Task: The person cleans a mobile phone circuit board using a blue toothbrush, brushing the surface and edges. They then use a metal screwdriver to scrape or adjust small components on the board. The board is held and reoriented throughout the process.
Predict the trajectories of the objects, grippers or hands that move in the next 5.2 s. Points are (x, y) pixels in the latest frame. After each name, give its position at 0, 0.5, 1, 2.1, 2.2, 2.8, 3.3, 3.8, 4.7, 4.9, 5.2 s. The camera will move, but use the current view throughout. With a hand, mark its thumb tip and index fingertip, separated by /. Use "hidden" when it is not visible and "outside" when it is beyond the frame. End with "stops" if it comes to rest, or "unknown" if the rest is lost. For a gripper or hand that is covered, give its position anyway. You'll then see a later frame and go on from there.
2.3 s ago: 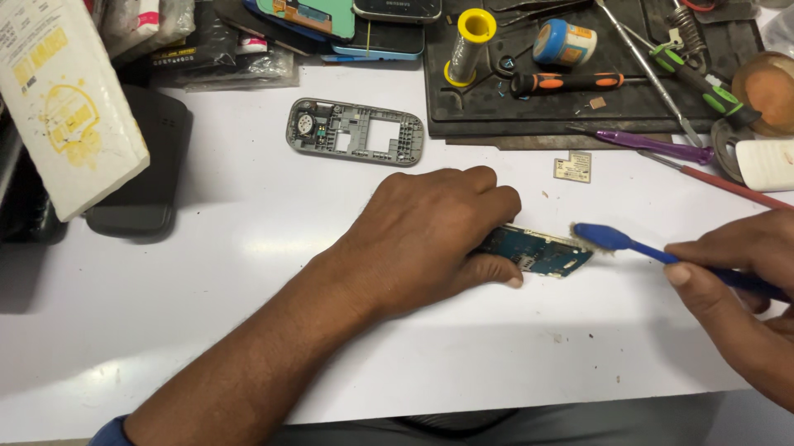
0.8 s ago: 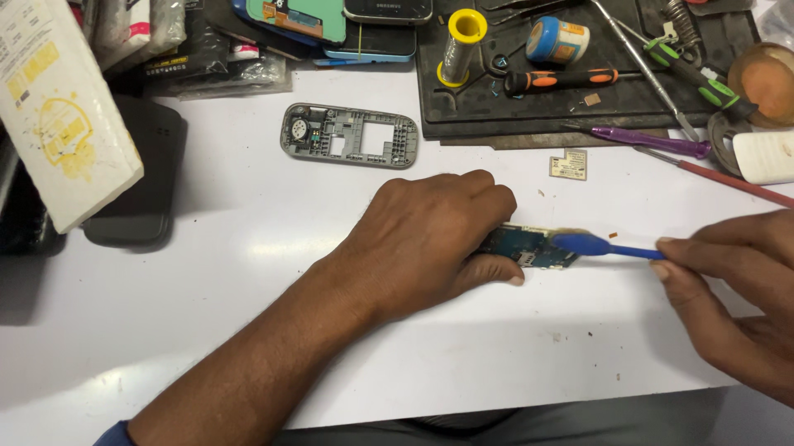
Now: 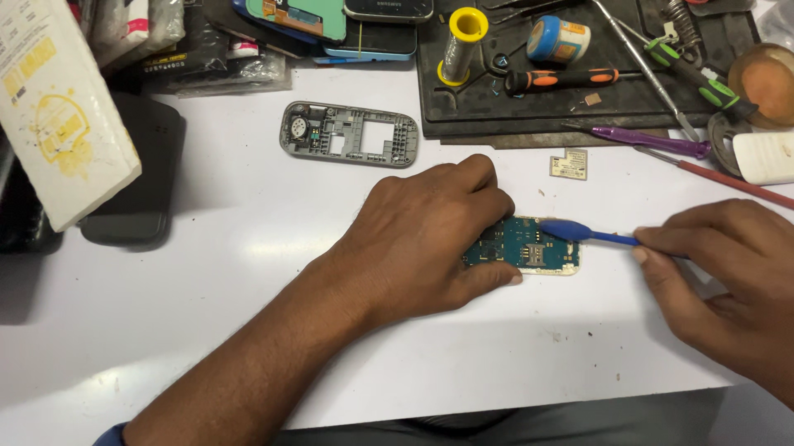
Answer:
phone circuit board in white frame: (516, 245) (513, 247) (513, 244) (515, 232) (514, 232) (512, 231) (508, 244) (506, 260) stops
blue toothbrush: (648, 244) (624, 245) (622, 255) (569, 254) (582, 272) (585, 300) (655, 272) (623, 280) (580, 257) (576, 263) (620, 287)
left hand: (511, 284)/(495, 222) (504, 289)/(491, 224) (506, 286)/(483, 223) (513, 271)/(470, 225) (513, 273)/(468, 226) (512, 273)/(467, 227) (510, 323)/(505, 201) (501, 357)/(535, 165) (485, 321)/(520, 157) (488, 324)/(522, 157) (491, 329)/(522, 160)
right hand: (648, 263)/(650, 244) (627, 259)/(628, 244) (628, 273)/(628, 252) (575, 277)/(580, 259) (583, 294)/(591, 280) (592, 327)/(596, 298) (661, 289)/(661, 266) (634, 307)/(628, 271) (592, 286)/(576, 252) (597, 291)/(578, 263) (659, 320)/(629, 283)

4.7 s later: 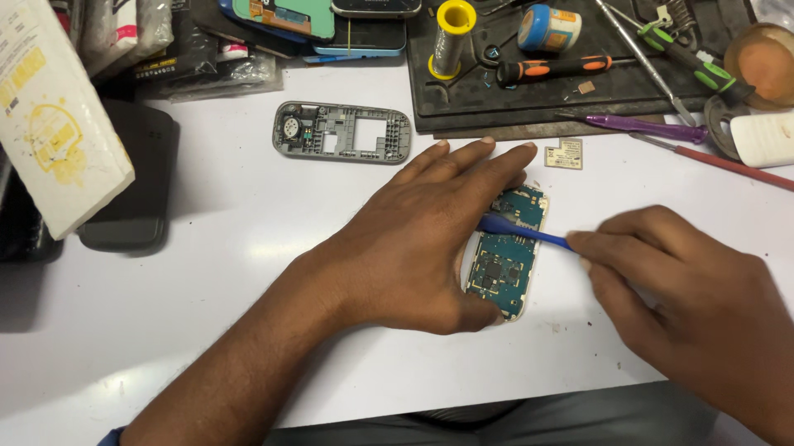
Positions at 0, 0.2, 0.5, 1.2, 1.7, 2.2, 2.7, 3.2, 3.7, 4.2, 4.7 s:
blue toothbrush: (581, 247) (576, 253) (623, 275) (588, 290) (563, 291) (579, 309) (559, 305) (586, 326) (536, 313) (595, 335) (597, 292)
left hand: (486, 314)/(516, 149) (489, 317)/(518, 148) (493, 322)/(518, 151) (484, 319)/(514, 148) (487, 322)/(514, 148) (489, 326)/(512, 155) (470, 333)/(514, 151) (470, 328)/(512, 156) (469, 334)/(512, 157) (469, 329)/(513, 163) (469, 325)/(514, 163)
right hand: (594, 276)/(576, 242) (598, 281)/(579, 253) (663, 308)/(632, 271) (626, 320)/(598, 291) (604, 324)/(580, 300) (618, 336)/(592, 313) (597, 333)/(571, 307) (626, 351)/(602, 329) (571, 348)/(550, 313) (619, 358)/(608, 336) (629, 320)/(614, 303)

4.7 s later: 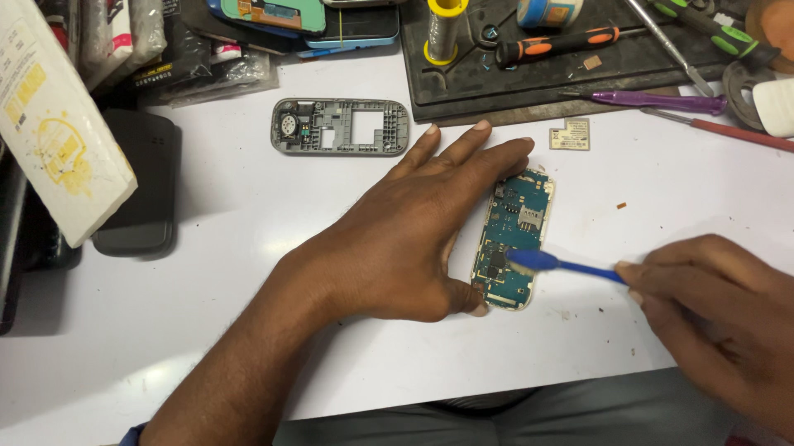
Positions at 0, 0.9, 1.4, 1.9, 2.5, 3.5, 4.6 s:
phone circuit board in white frame: (512, 239) (513, 239) (510, 237) (514, 238) (529, 160) (540, 168) (505, 159)
blue toothbrush: (615, 275) (577, 306) (574, 268) (590, 275) (621, 53) (612, 111) (593, 89)
left hand: (480, 314)/(520, 147) (480, 318)/(518, 142) (476, 312)/(522, 142) (481, 308)/(520, 138) (512, 248)/(502, 55) (488, 173)/(498, 90) (493, 177)/(502, 156)
right hand: (649, 303)/(633, 285) (619, 348)/(593, 309) (602, 291)/(582, 265) (634, 302)/(610, 277) (589, 122)/(560, 126) (577, 159)/(563, 175) (602, 116)/(577, 121)

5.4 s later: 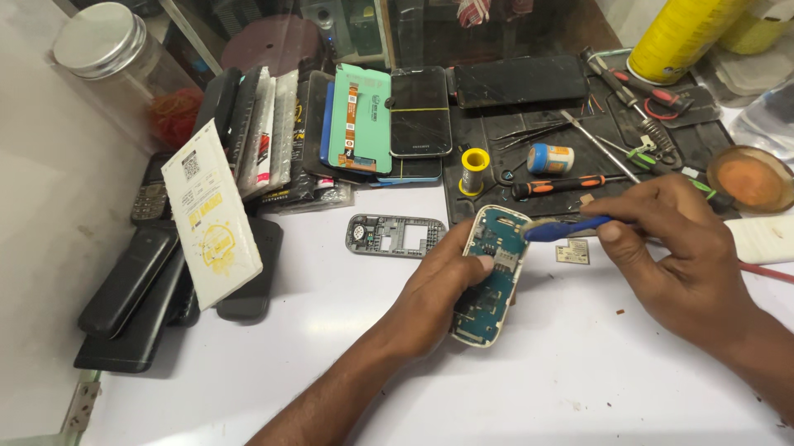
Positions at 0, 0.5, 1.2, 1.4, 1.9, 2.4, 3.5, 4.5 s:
phone circuit board in white frame: (491, 275) (501, 303) (492, 261) (497, 263) (510, 266) (517, 263) (523, 251) (516, 256)
blue toothbrush: (610, 221) (601, 238) (646, 167) (665, 182) stops
left hand: (483, 262)/(502, 227) (497, 277)/(535, 245) (476, 245)/(490, 201) (490, 249)/(504, 219) (503, 269)/(503, 219) (492, 275)/(502, 216) (513, 315)/(517, 265) (509, 315)/(515, 264)
right hand: (599, 234)/(593, 207) (587, 252)/(601, 231) (653, 175)/(661, 165) (661, 186)/(658, 156) (704, 167)/(723, 140) (565, 287)/(548, 245) (554, 289)/(547, 268) (544, 295)/(536, 274)

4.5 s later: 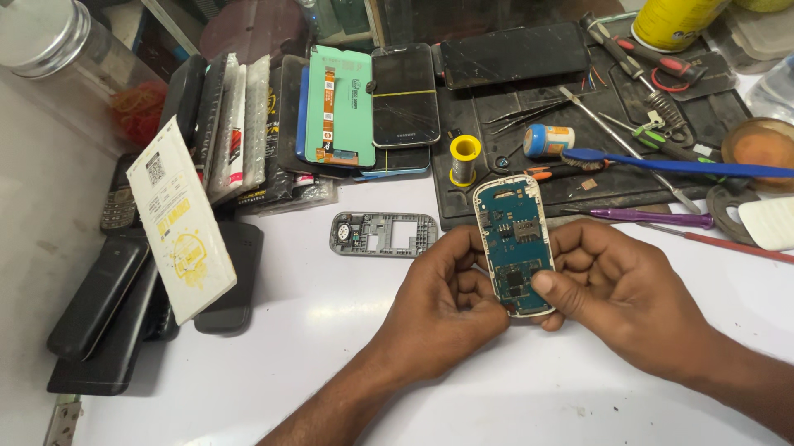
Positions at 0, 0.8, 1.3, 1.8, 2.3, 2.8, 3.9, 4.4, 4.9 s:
phone circuit board in white frame: (515, 247) (514, 265) (512, 267) (507, 262) (521, 281) (522, 290) (484, 256) (456, 242) (461, 246)
left hand: (508, 311)/(514, 255) (503, 285)/(509, 216) (502, 284)/(501, 212) (511, 288)/(495, 217) (530, 310)/(512, 229) (534, 318)/(520, 237) (474, 242)/(505, 225) (429, 213)/(481, 221) (442, 248)/(460, 225)
right hand: (546, 286)/(537, 263) (554, 274)/(521, 271) (543, 285)/(519, 275) (533, 293)/(515, 246) (550, 289)/(522, 251) (553, 294)/(524, 267) (563, 243)/(547, 226) (697, 117)/(696, 98) (610, 226)/(614, 205)

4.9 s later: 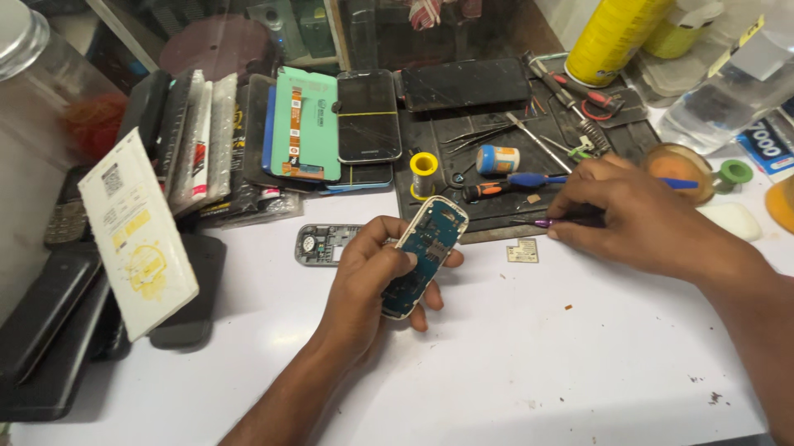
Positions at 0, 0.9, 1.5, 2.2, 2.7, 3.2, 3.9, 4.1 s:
phone circuit board in white frame: (423, 256) (451, 226) (454, 276) (413, 249) (396, 243) (387, 247) (412, 248) (417, 250)
purple screwdriver: (573, 223) (558, 151) (561, 240) (597, 148) (596, 164) (563, 143) stops
slim silver metal screwdriver: (551, 154) (551, 154) (551, 154) (551, 154) (551, 154) (551, 154) (563, 163) (580, 182)
left hand: (406, 259)/(422, 237) (443, 228)/(441, 212) (455, 277)/(450, 260) (409, 255)/(405, 247) (391, 249)/(395, 235) (358, 228)/(384, 237) (387, 233)/(410, 241) (399, 233)/(406, 239)
right hand: (557, 238)/(559, 219) (527, 168)/(513, 163) (520, 261)/(508, 247) (567, 188)/(566, 183) (630, 150)/(639, 131) (634, 144)/(635, 141) (576, 206)/(581, 207) (594, 203)/(600, 218)

